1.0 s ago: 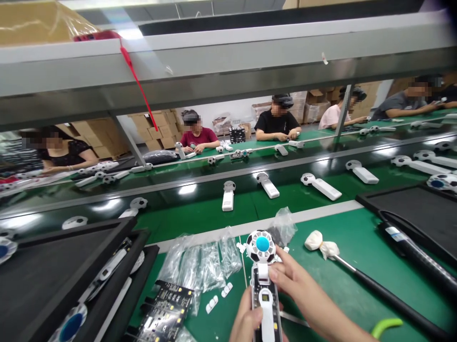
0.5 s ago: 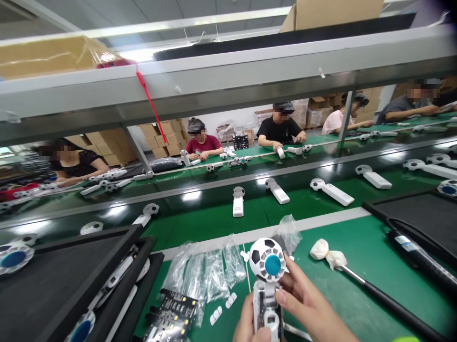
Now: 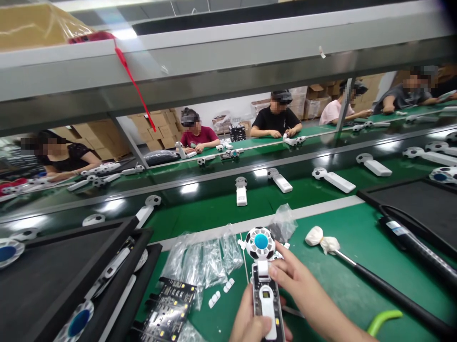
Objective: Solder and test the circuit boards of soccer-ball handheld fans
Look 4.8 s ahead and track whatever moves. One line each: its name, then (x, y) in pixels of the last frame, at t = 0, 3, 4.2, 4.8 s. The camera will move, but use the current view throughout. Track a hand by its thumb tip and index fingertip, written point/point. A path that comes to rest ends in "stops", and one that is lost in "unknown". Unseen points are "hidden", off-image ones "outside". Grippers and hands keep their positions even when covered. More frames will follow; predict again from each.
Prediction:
white soccer-ball handheld fan: (264, 285) (258, 282) (253, 291) (252, 291)
right hand: (269, 264)/(269, 241) (269, 273)/(270, 241) (266, 286)/(261, 261) (266, 287)/(260, 264)

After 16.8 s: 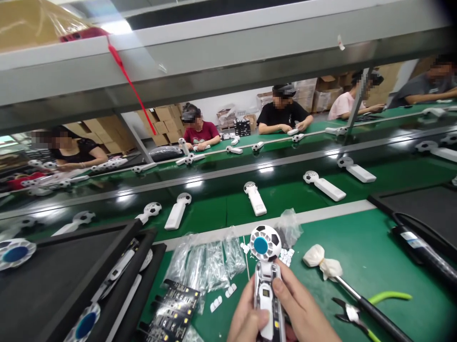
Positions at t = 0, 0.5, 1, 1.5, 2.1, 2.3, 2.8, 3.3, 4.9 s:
white soccer-ball handheld fan: (266, 283) (267, 282) (267, 289) (268, 289) (267, 291) (267, 292) (267, 292) (270, 293) (257, 295)
left hand: (265, 308)/(264, 271) (265, 297)/(262, 270) (269, 308)/(262, 276) (273, 316)/(263, 273) (267, 305)/(261, 279) (266, 304)/(260, 279) (264, 299)/(259, 277) (277, 313)/(260, 275) (248, 287)/(262, 282)
right hand: (276, 276)/(268, 258) (275, 274)/(263, 261) (274, 275)/(263, 263) (274, 274)/(263, 265) (272, 278)/(260, 267) (272, 278)/(260, 267) (272, 279)/(262, 270) (279, 270)/(271, 256) (269, 312)/(272, 265)

